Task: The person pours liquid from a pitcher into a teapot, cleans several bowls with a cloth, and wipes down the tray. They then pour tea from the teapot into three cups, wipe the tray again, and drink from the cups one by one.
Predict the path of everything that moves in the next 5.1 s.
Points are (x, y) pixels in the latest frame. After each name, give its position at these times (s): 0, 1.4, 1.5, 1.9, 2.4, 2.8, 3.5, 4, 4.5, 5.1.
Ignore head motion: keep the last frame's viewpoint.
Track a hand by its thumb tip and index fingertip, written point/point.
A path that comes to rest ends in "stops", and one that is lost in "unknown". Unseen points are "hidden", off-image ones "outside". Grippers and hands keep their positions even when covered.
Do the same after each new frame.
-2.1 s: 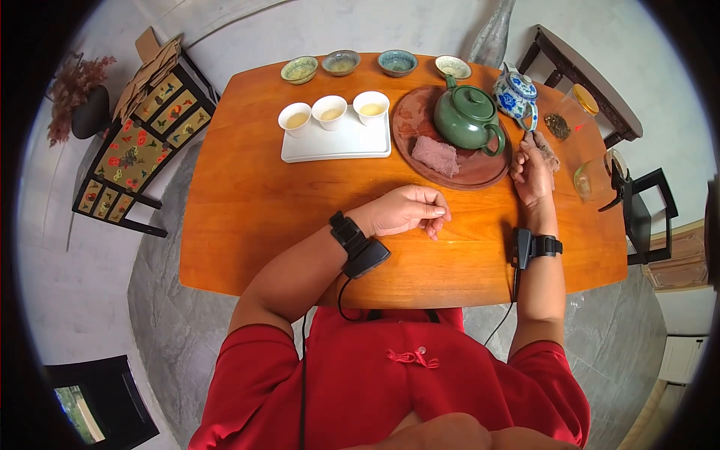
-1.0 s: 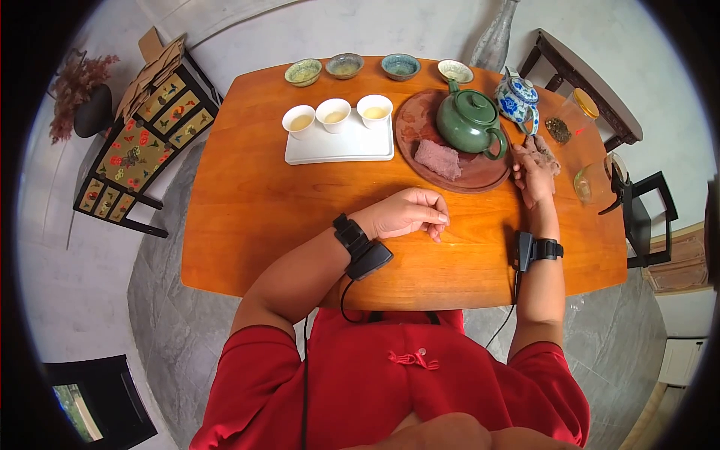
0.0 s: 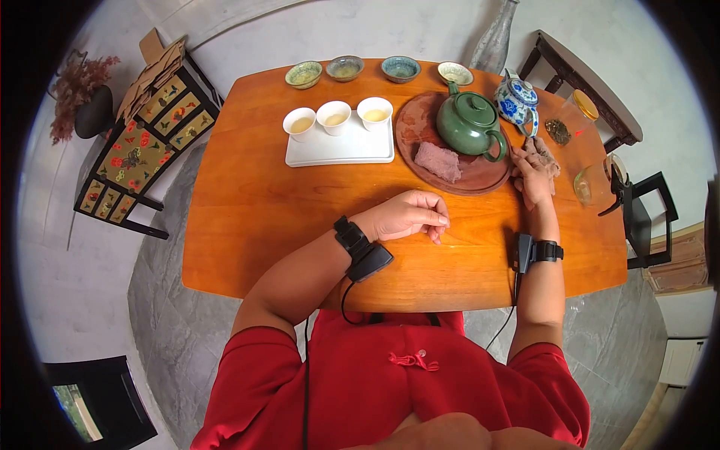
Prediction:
left hand: (444, 219)/(443, 224) (444, 219)/(444, 223) (444, 218)/(444, 223) (443, 218)/(447, 221) (442, 217)/(464, 204) stops

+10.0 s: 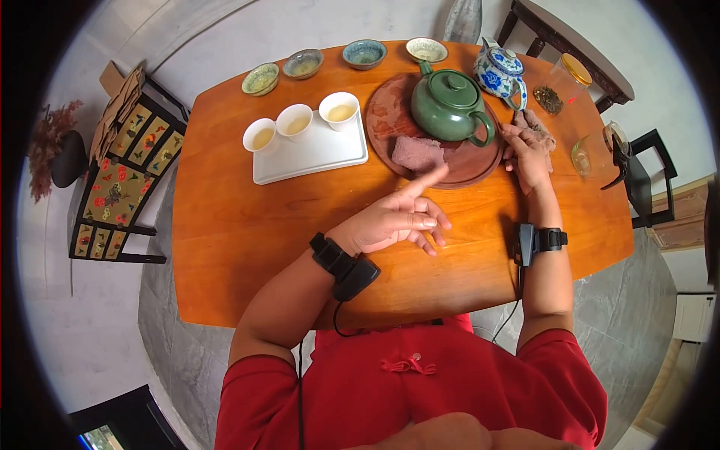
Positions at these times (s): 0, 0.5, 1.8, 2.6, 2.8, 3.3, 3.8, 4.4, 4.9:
left hand: (431, 219)/(438, 171) (428, 214)/(433, 169) (429, 212)/(435, 166) (429, 209)/(428, 162) (427, 205)/(416, 153) (426, 203)/(423, 157) (428, 205)/(419, 153) (428, 206)/(430, 162) (429, 209)/(434, 165)

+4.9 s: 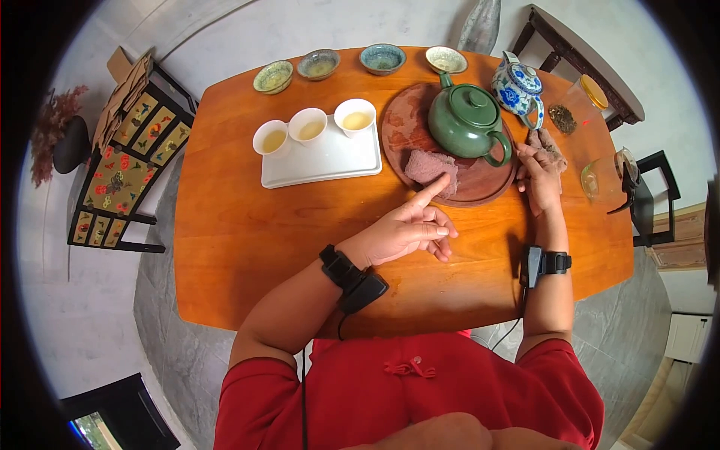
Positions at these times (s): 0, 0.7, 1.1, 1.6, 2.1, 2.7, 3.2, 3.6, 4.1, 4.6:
left hand: (442, 230)/(449, 184) (443, 227)/(437, 169) (438, 216)/(418, 159) (434, 206)/(422, 162) (433, 206)/(431, 168) (444, 245)/(462, 245) (443, 243)/(454, 246) (439, 239)/(454, 234) stops

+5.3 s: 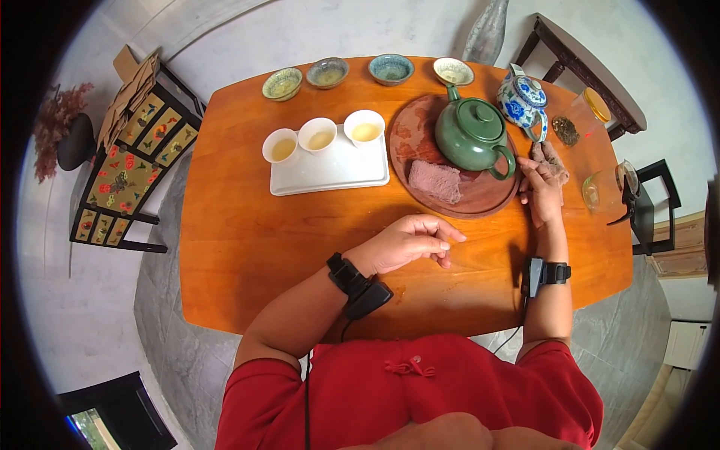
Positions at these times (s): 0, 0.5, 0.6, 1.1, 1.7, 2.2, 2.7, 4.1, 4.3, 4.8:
small white teacup: (280, 147) (280, 147) (280, 147) (280, 147) (280, 147) (280, 147) (280, 147) (276, 105) (282, 111) hidden
left hand: (446, 245)/(460, 241) (445, 246)/(460, 240) (445, 246)/(460, 240) (444, 240)/(433, 236) (446, 255)/(416, 242) (440, 219)/(419, 242) (443, 233)/(448, 241) (287, 113)/(274, 93) (291, 117)/(275, 95) (306, 106)/(296, 86)

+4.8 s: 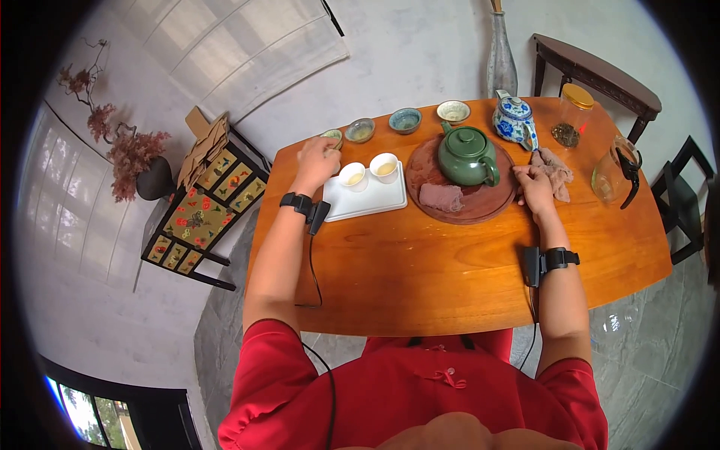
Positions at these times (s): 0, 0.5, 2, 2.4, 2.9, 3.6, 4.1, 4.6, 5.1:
small white teacup: (353, 177) (352, 156) hidden (353, 152) stops
small white teacup: (385, 168) (385, 168) (389, 146) (396, 140) stops
crumpled brown cloth: (554, 172) (554, 172) (554, 172) (554, 172) (554, 172) (547, 163) (453, 145) (341, 183) (338, 189)
left hand: (340, 154)/(333, 141) (359, 169)/(357, 147) (394, 161)/(398, 138) (401, 149)/(399, 126) (397, 153)/(388, 130) (310, 202)/(308, 200) (320, 205)/(321, 207) stops
right hand: (517, 170)/(514, 171) (518, 170)/(514, 171) (517, 170)/(514, 171) (517, 170)/(514, 171) (517, 170)/(514, 171) (543, 171)/(558, 160) (450, 163)/(459, 154) (326, 192)/(332, 189) (328, 196)/(329, 184)

